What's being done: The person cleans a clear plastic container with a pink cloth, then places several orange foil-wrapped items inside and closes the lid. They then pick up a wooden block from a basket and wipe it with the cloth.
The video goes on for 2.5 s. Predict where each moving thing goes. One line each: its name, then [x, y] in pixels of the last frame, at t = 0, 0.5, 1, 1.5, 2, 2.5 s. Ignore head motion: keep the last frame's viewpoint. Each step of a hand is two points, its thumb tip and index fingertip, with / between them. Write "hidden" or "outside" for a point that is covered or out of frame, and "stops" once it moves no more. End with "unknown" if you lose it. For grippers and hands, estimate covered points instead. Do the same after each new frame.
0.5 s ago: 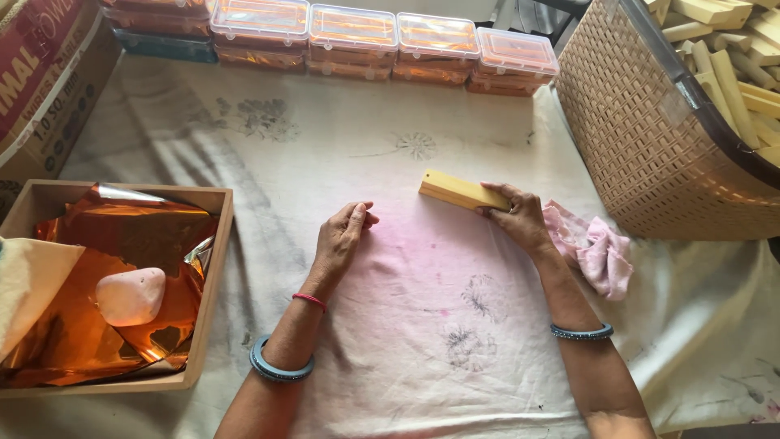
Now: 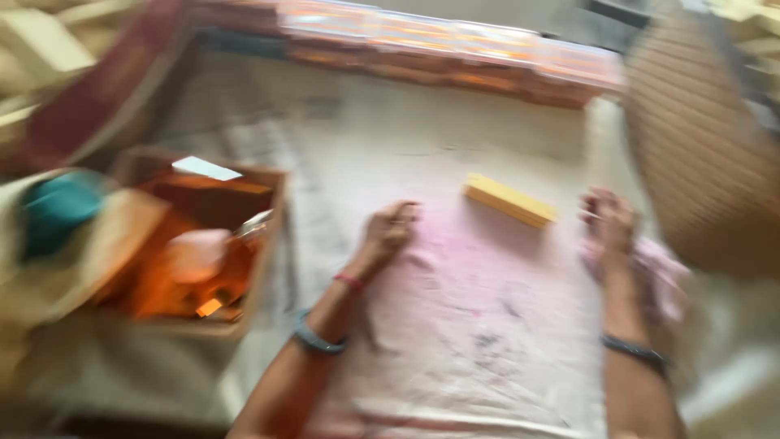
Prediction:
pale pink stone: [197, 254] [197, 254] [197, 254] [199, 239] [162, 222] [151, 222]
left hand: [406, 209]/[416, 207] [289, 184]/[282, 181] [197, 198]/[190, 197] [229, 253]/[190, 225] [181, 215]/[135, 192] [170, 212]/[126, 188]
right hand: [604, 190]/[597, 192] [560, 194]/[556, 196] [559, 199]/[556, 198] [562, 203]/[561, 199] [262, 239]/[254, 240] [190, 283]/[202, 256]

